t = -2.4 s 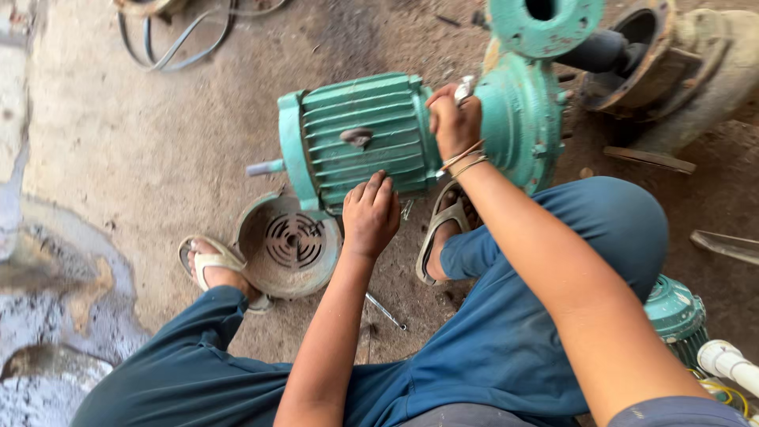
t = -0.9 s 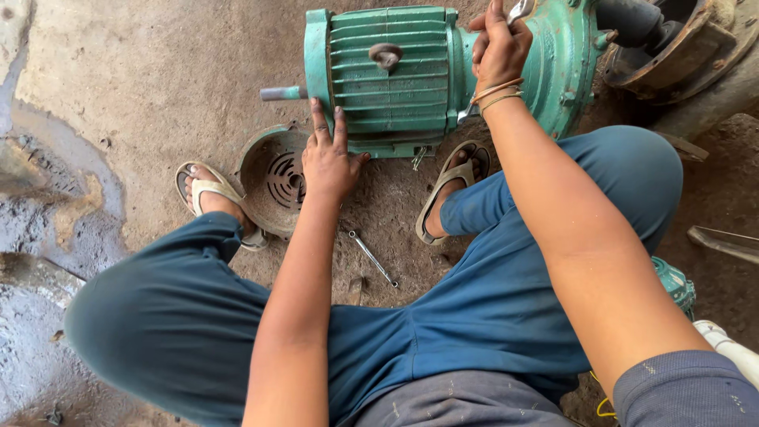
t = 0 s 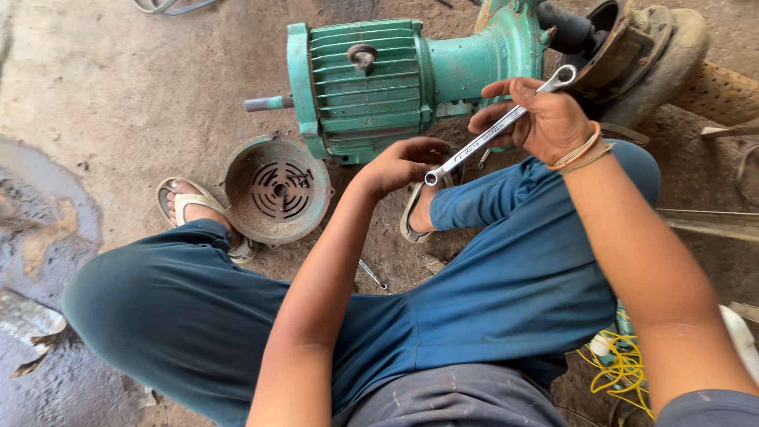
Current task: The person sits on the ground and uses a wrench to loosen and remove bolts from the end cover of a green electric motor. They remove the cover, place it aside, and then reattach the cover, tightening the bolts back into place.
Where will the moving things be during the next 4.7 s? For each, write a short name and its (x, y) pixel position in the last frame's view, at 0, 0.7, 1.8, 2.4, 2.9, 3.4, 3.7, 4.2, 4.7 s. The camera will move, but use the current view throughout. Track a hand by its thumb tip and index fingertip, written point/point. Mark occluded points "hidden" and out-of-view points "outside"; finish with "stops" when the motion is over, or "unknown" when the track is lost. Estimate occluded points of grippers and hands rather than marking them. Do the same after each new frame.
green electric motor with pump housing: (409, 81) (409, 81) (409, 81) (409, 81) (409, 81) (409, 81) (396, 82) (397, 79) (394, 74)
large silver ring wrench: (500, 126) (473, 127) (462, 161) (437, 168) (407, 220) (371, 216) stops
left hand: (435, 171)/(446, 143) (476, 175)/(470, 164) (341, 91)/(289, 76) (324, 103)/(276, 88) (285, 189)/(279, 183) (291, 156)/(292, 159) (310, 124)/(311, 133) (308, 109)/(308, 121) (310, 106)/(309, 124)
right hand: (517, 81)/(488, 93) (460, 109)/(460, 113) (447, 135)/(453, 136) (430, 165)/(436, 166) (413, 216)/(431, 224) (372, 157)/(377, 152) (331, 69)/(334, 48) (333, 97)/(332, 61) (327, 96)/(324, 61)

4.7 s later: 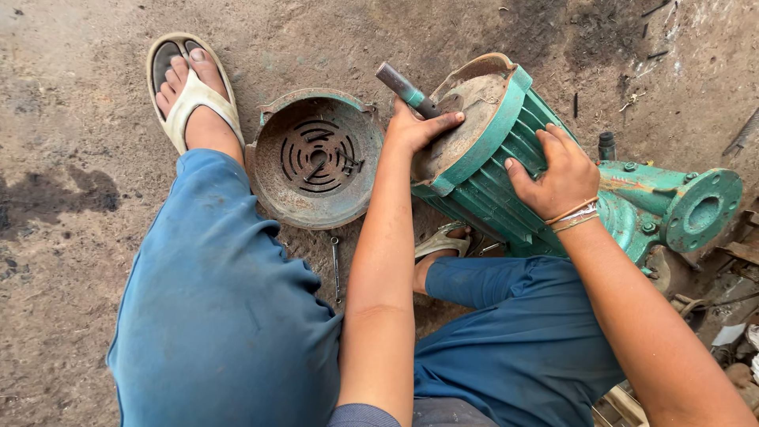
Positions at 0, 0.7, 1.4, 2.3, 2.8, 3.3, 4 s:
green electric motor with pump housing: (540, 176) (537, 166) (538, 167) hidden hidden hidden (523, 171)
round slotted motor fan cover: (317, 158) (317, 158) (321, 147) (313, 196) (307, 207) stops
bunch of small dark bolts: (350, 161) (350, 161) (347, 156) (294, 174) (295, 173) (295, 173) hidden
left hand: (459, 117)/(407, 95) (460, 112)/(399, 90) (329, 97)/(332, 80) (261, 208)/(241, 220) (254, 216)/(237, 213) (285, 214)/(278, 206) (322, 186)/(313, 180)

